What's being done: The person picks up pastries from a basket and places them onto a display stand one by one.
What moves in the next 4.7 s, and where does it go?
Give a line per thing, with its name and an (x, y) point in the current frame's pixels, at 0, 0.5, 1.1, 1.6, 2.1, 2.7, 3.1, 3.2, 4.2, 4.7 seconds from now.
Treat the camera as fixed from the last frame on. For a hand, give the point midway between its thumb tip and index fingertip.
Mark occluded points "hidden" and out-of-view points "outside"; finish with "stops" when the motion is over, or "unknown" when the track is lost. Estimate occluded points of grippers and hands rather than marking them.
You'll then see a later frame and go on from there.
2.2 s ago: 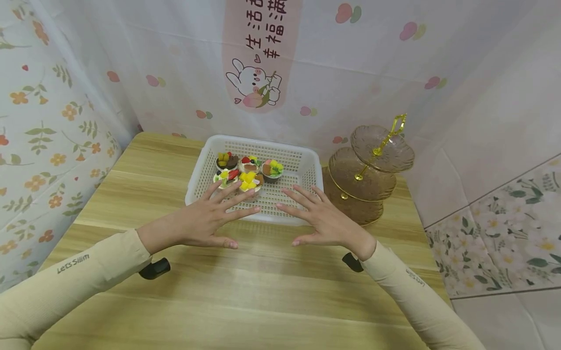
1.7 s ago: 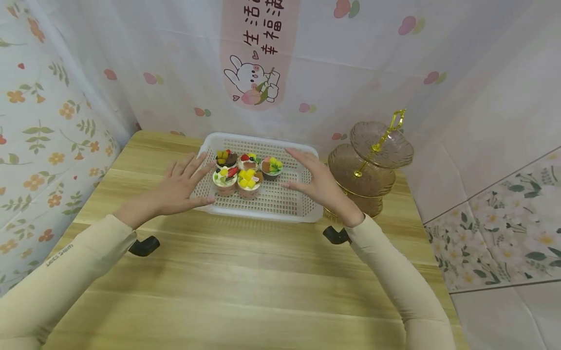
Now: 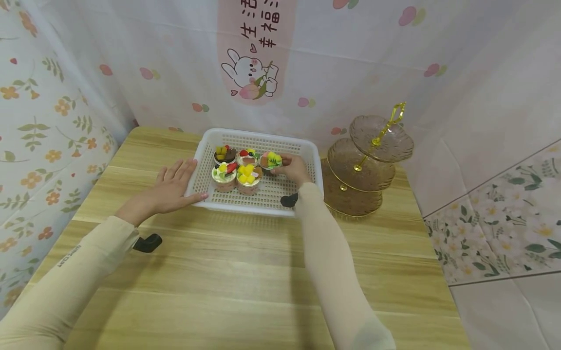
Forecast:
brown cupcake with green and yellow topping: (271, 161) (272, 158) (272, 132) (287, 118) (326, 119) (376, 125) (388, 135) (387, 136) (387, 140) (386, 141)
right hand: (277, 162) (277, 157) (278, 132) (295, 118) (335, 120) (385, 127) (396, 136) (396, 137) (397, 141) (395, 143)

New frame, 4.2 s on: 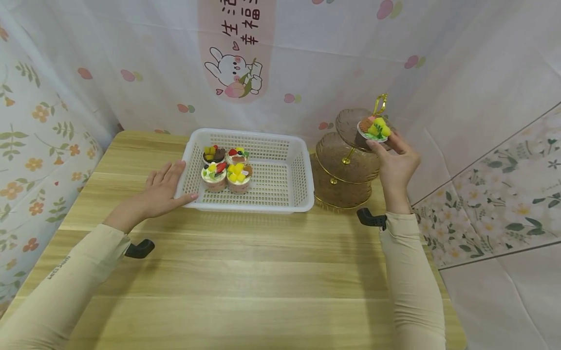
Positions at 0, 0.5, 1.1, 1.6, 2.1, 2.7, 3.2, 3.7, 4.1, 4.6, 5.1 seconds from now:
pink cupcake with yellow mango cubes: (238, 176) (238, 176) (238, 176) (238, 176) (238, 176) (238, 176) (238, 176) (239, 177) (239, 177) (241, 175) (246, 162)
right hand: (381, 133) (380, 135) (379, 135) (399, 126) (289, 117) (254, 159) (248, 171) (246, 173) (244, 174) (247, 172) (253, 160)

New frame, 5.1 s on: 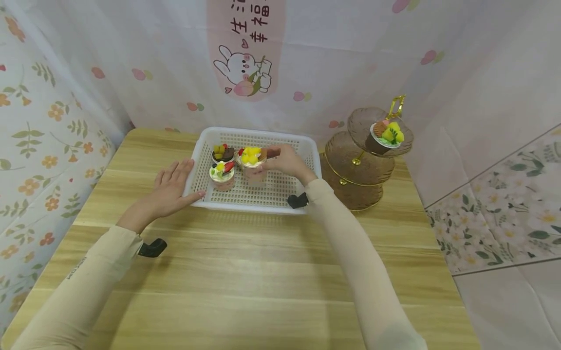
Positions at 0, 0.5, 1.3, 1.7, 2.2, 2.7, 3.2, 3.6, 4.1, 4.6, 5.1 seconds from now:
pink cupcake with yellow mango cubes: (253, 161) (282, 145) (340, 156) (344, 160) (349, 160) (352, 159) (352, 159) (352, 160) (352, 162) (350, 160) (349, 158)
right hand: (261, 159) (290, 144) (347, 156) (352, 161) (357, 161) (361, 159) (361, 161) (361, 166) (358, 167) (358, 167) (345, 161)

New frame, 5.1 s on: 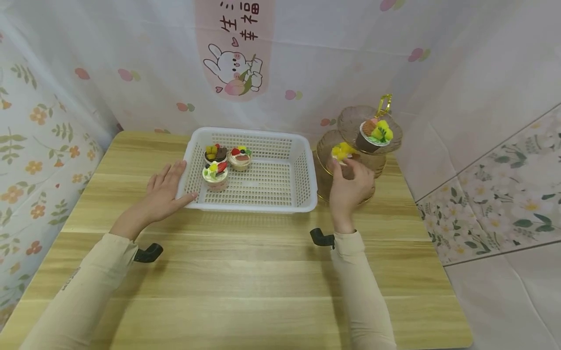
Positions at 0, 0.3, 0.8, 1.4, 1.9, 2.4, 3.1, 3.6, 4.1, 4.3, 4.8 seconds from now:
pink cupcake with cream and strawberry slice: (216, 175) (216, 175) (215, 175) (216, 174) (218, 169) (243, 146) (339, 169) (380, 176) (378, 168) (377, 165) (373, 163)
right hand: (338, 158) (265, 151) (226, 170) (222, 172) (222, 169) (251, 144) (353, 172) (393, 178) (389, 168) (388, 165) (386, 161)

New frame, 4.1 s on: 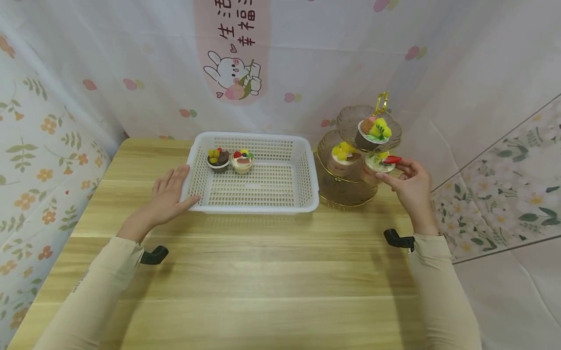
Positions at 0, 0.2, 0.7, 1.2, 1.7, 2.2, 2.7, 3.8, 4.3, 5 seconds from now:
right hand: (390, 166) (389, 164) (386, 160) (382, 159) (381, 162) (381, 161) (386, 169) (257, 162) (248, 162) (246, 160)

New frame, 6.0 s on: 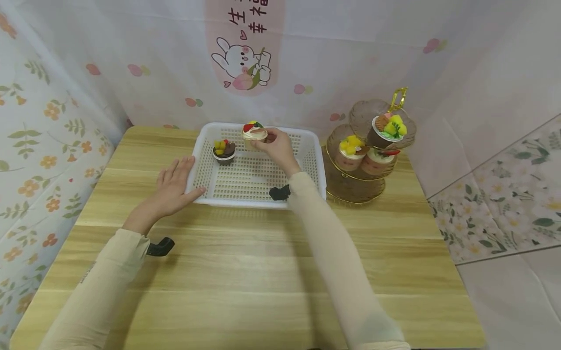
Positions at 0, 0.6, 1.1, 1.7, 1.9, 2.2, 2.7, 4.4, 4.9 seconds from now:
small cream pastry with mixed fruit: (255, 134) (302, 142) (350, 181) (356, 194) (354, 194) (352, 191) (343, 183) (330, 165) hidden
right hand: (258, 137) (310, 147) (358, 188) (362, 204) (359, 203) (357, 201) (355, 193) (348, 174) unknown

